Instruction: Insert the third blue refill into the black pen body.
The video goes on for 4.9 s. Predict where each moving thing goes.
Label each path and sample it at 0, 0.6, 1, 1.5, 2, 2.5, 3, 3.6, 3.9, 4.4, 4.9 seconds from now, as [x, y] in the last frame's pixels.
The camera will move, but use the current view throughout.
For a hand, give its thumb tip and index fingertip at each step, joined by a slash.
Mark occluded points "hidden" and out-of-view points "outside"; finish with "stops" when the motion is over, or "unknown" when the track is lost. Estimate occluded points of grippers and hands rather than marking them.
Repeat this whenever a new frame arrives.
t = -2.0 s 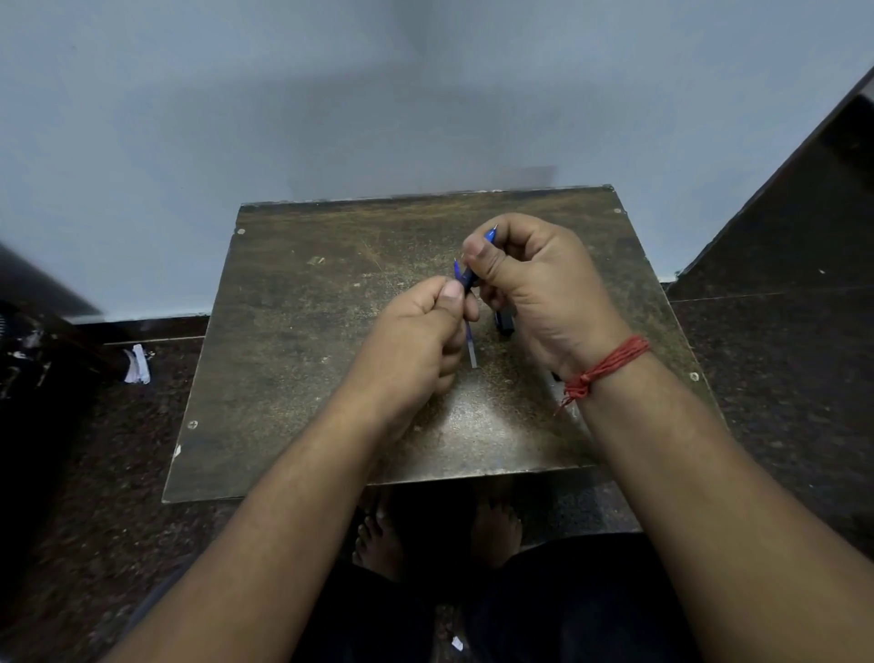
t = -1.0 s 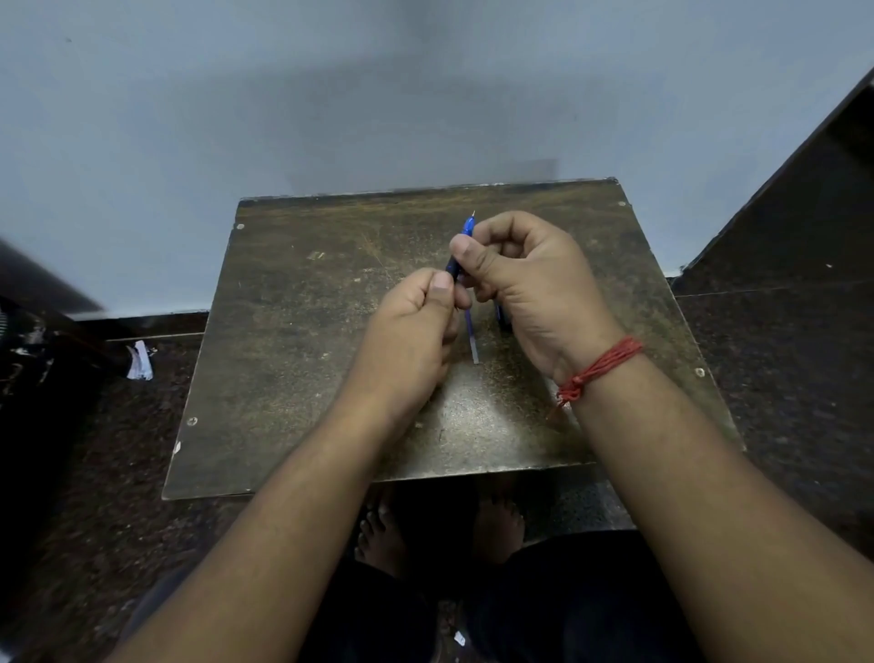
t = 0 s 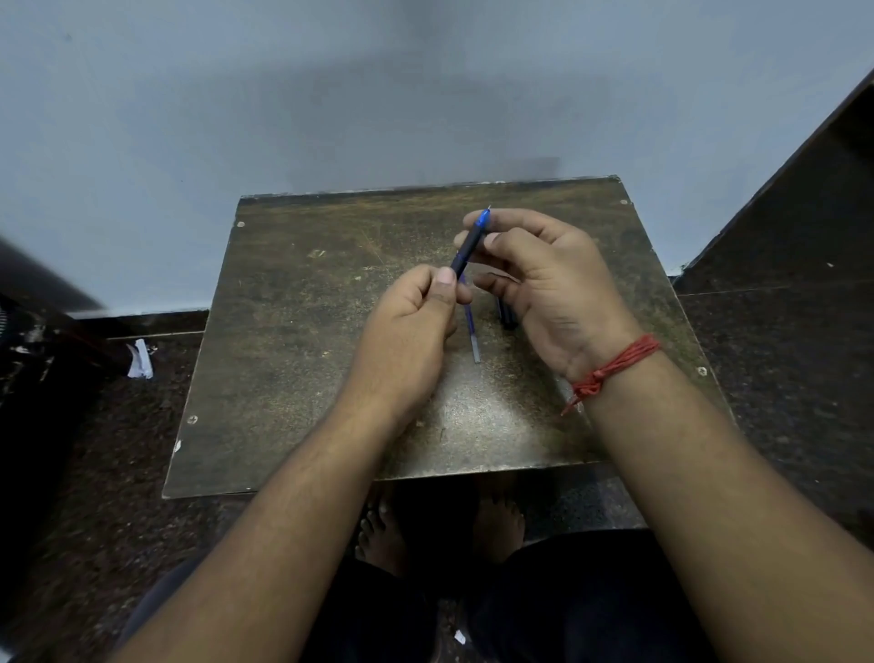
black pen body: [453, 272] [453, 272] [457, 272] [459, 272] [457, 271] [456, 271] [457, 271] [460, 275] [460, 275] [468, 281] [425, 260]
blue and black pen grip section: [472, 238] [472, 237] [480, 239] [481, 239] [481, 236] [479, 237] [480, 238] [482, 241] [500, 223] [546, 197] [501, 294]
blue pen refill: hidden hidden hidden hidden hidden hidden hidden hidden [478, 253] [497, 250] [440, 231]
left hand: [446, 266]/[473, 300] [443, 267]/[469, 300] [448, 267]/[469, 301] [449, 270]/[467, 301] [447, 267]/[466, 300] [447, 267]/[468, 300] [446, 269]/[466, 301] [450, 273]/[472, 301] [449, 274]/[472, 302] [464, 282]/[494, 248] [415, 265]/[439, 232]
right hand: [488, 243]/[469, 228] [479, 241]/[467, 226] [477, 234]/[474, 234] [471, 240]/[479, 241] [467, 234]/[482, 239] [477, 228]/[478, 229] [477, 236]/[478, 227] [477, 230]/[481, 232] [503, 222]/[496, 213] [554, 191]/[551, 188] [501, 296]/[507, 284]

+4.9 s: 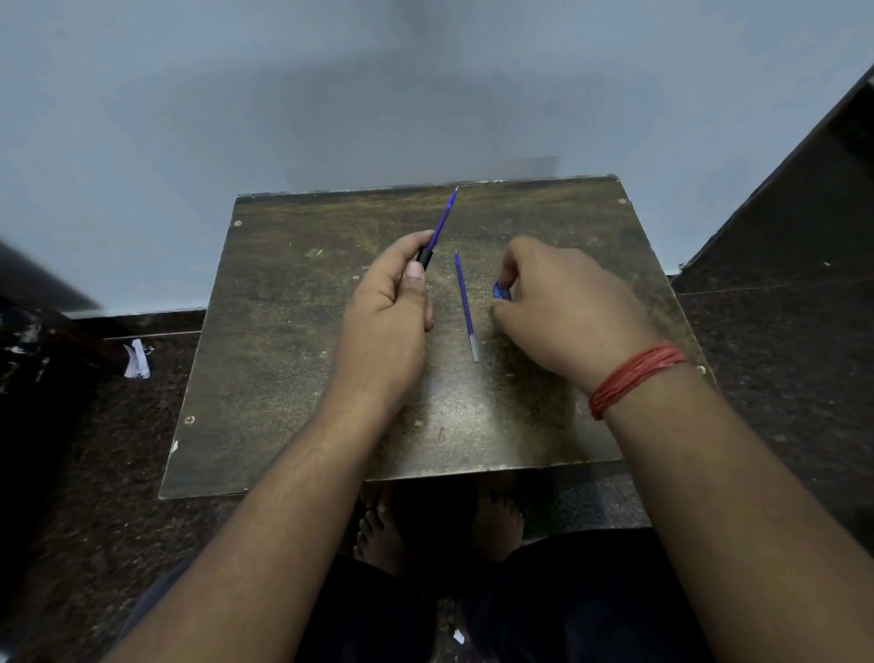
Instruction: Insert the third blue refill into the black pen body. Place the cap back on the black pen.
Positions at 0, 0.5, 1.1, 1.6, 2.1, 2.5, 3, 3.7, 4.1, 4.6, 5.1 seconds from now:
black pen body: [423, 258] [423, 257] [445, 269] [462, 278] [450, 275] [444, 271] [430, 260] [390, 243] [391, 244] [420, 253] [446, 268]
blue and black pen grip section: [500, 293] [510, 321] [522, 354] stops
blue pen refill: [438, 230] [438, 229] [469, 237] [530, 216] [592, 252] [589, 281] [591, 286] [593, 294] [593, 294] hidden hidden
blue pen refill: [466, 306] [466, 306] [466, 306] [466, 306] [466, 306] [466, 306] [466, 306] [446, 284] [442, 247] [493, 220] [511, 218]
left hand: [413, 263]/[437, 231] [412, 261]/[439, 230] [434, 271]/[463, 241] [455, 282]/[479, 249] [444, 277]/[468, 246] [436, 275]/[459, 261] [419, 261]/[439, 284] [379, 243]/[404, 265] [379, 243]/[407, 264] [411, 254]/[430, 278] [436, 274]/[452, 288]
right hand: [500, 295]/[506, 283] [488, 331]/[508, 320] [470, 231]/[477, 259] [542, 196]/[542, 207] [591, 241]/[594, 252] [587, 262]/[598, 267] [579, 215]/[588, 230] [467, 291]/[473, 293] [451, 273]/[467, 286] [481, 234]/[485, 220] [504, 221]/[511, 215]

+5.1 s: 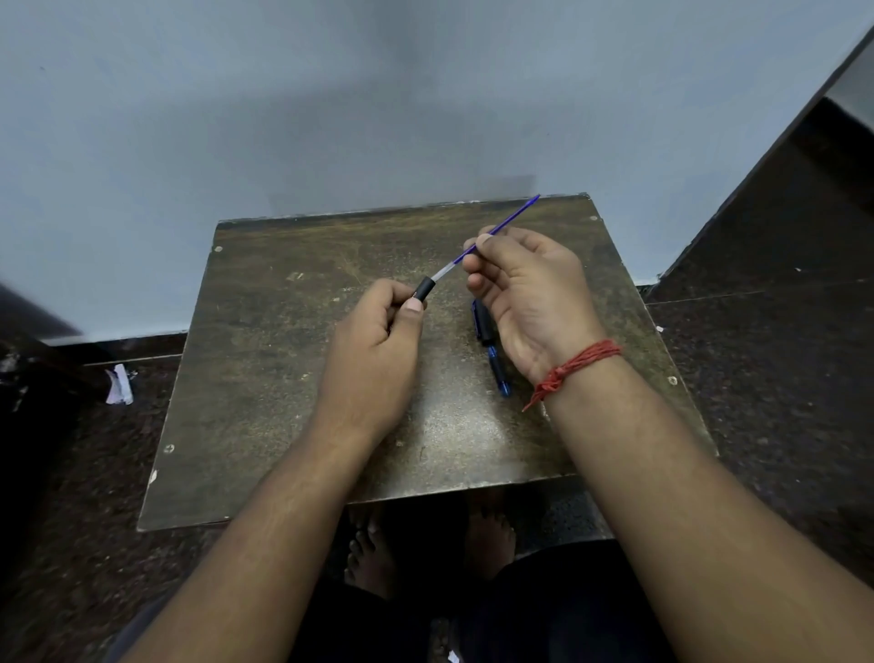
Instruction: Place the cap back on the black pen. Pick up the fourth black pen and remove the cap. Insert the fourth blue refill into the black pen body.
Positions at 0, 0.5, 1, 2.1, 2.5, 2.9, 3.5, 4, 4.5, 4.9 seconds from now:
black pen body: [422, 290] [420, 289] [411, 284] [414, 285] [436, 297] [440, 300] [431, 296] [438, 295] [431, 289] [433, 289]
blue and black pen grip section: [498, 372] [498, 372] [498, 372] [471, 263] [510, 227] [491, 233] [454, 262] [462, 260] [451, 249] [453, 249]
blue pen refill: [482, 241] [437, 261] [426, 256] [428, 257] [455, 271] [459, 275] hidden hidden hidden hidden
left hand: [412, 296]/[428, 309] [414, 299]/[431, 308] [406, 294]/[425, 302] [408, 294]/[426, 303] [425, 307]/[443, 320] [426, 308]/[447, 324] [419, 302]/[439, 316] [428, 303]/[445, 314] [425, 297]/[449, 307] [426, 296]/[449, 305]
right hand: [477, 243]/[483, 237] [449, 239]/[443, 254] [490, 258]/[513, 277] [472, 256]/[488, 265] [518, 222]/[532, 219] [502, 225]/[516, 220] [461, 261]/[462, 247] [445, 255]/[462, 266] [458, 242]/[443, 243] [464, 235]/[450, 232]

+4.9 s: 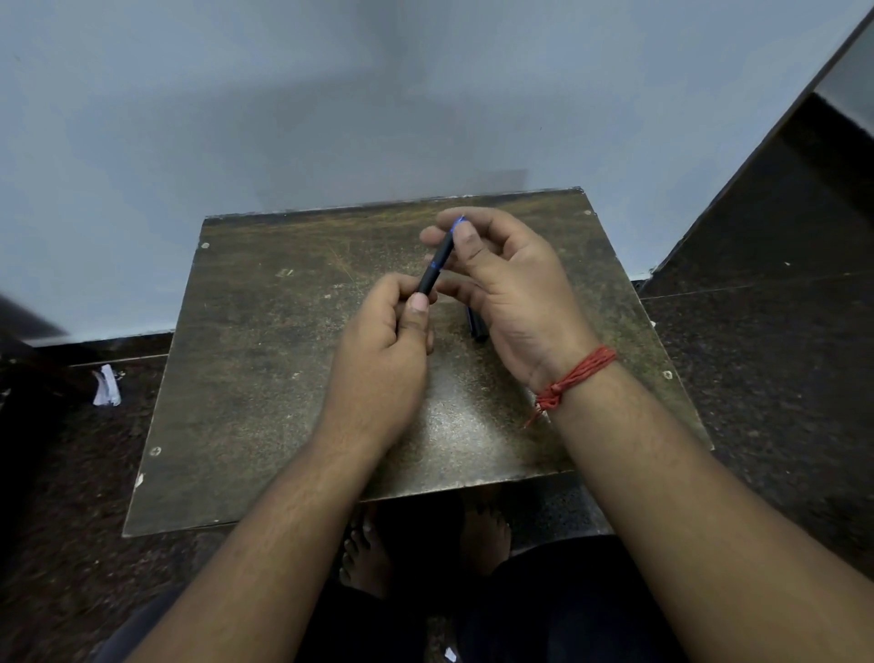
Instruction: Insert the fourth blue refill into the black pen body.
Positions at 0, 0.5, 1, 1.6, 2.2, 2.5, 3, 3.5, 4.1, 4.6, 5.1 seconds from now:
black pen body: [426, 284] [425, 282] [423, 281] [425, 284] [430, 286] [429, 284] [426, 291] [413, 286] [390, 282] [429, 295] [441, 298]
blue and black pen grip section: [447, 243] [446, 243] [443, 240] [445, 244] [448, 252] [449, 246] [452, 256] [437, 240] [403, 242] [454, 252] hidden
black pen cap with blue clip: [477, 323] [477, 323] [477, 323] [477, 323] [477, 323] [477, 323] [477, 323] [477, 323] [446, 312] [509, 227] [480, 236]
left hand: [419, 292]/[443, 301] [416, 292]/[441, 297] [416, 290]/[439, 296] [420, 291]/[440, 298] [423, 292]/[446, 299] [423, 290]/[446, 296] [426, 302]/[437, 303] [416, 295]/[423, 298] [389, 283]/[400, 293] [427, 300]/[439, 309] [437, 307]/[449, 315]
right hand: [457, 229]/[443, 227] [455, 232]/[441, 226] [454, 229]/[447, 226] [455, 238]/[443, 226] [451, 233]/[454, 233] [458, 230]/[439, 230] [451, 236]/[450, 242] [456, 225]/[456, 227] [451, 307]/[462, 289] [508, 218]/[526, 211] [475, 232]/[489, 207]

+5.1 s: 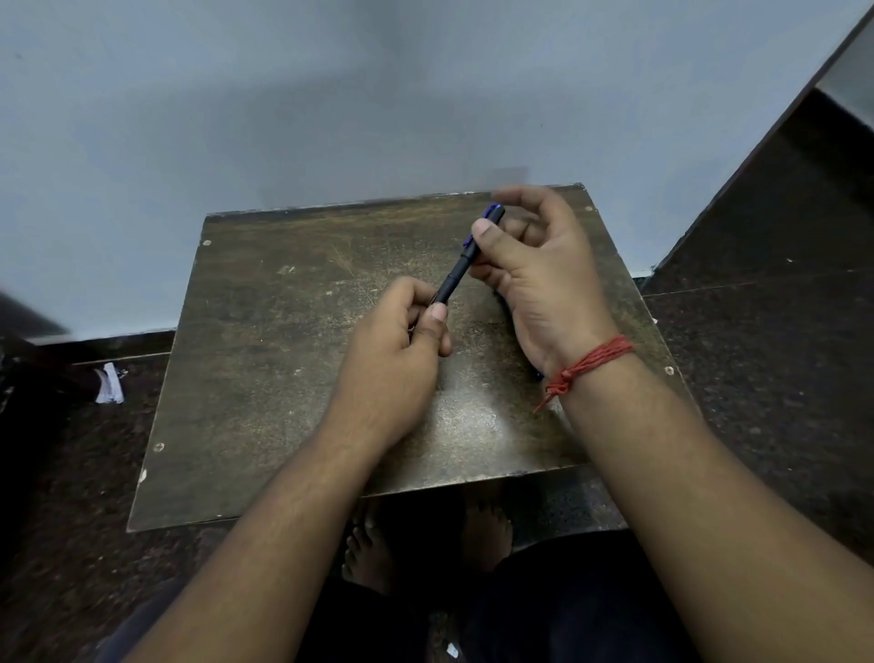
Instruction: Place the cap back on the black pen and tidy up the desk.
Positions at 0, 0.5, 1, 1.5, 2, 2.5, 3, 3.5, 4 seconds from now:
black pen body: [442, 294] [422, 295] [431, 275] [471, 298] [476, 328] [395, 319] [355, 324] [360, 344] [360, 344]
black pen cap with blue clip: [482, 231] [448, 246] [442, 237] [464, 279] [460, 281] [391, 290] [362, 288] stops
blue pen refill: [564, 306] [564, 306] [564, 306] [564, 306] [564, 306] [564, 306] [564, 306] [550, 281] [465, 286]
capped black pen: [507, 312] hidden hidden hidden [503, 289] [404, 288] [377, 290] [391, 336] [391, 336]
blue pen refill: [542, 324] [542, 324] [542, 324] [542, 324] [542, 324] [542, 324] [542, 324] [536, 287] [459, 290]
left hand: [439, 303]/[451, 311] [418, 308]/[431, 316] [433, 306]/[441, 305] [416, 289]/[417, 291] [383, 280]/[365, 251] [325, 272]/[281, 230] [328, 281]/[292, 240] [392, 284]/[348, 228] [380, 286]/[336, 236]
right hand: [477, 227]/[491, 202] [441, 250]/[456, 227] [423, 264]/[443, 261] [474, 287]/[488, 277] [481, 289]/[519, 270] [403, 329]/[411, 293] [359, 326]/[386, 291] [541, 296]/[562, 276] [485, 297]/[479, 285]

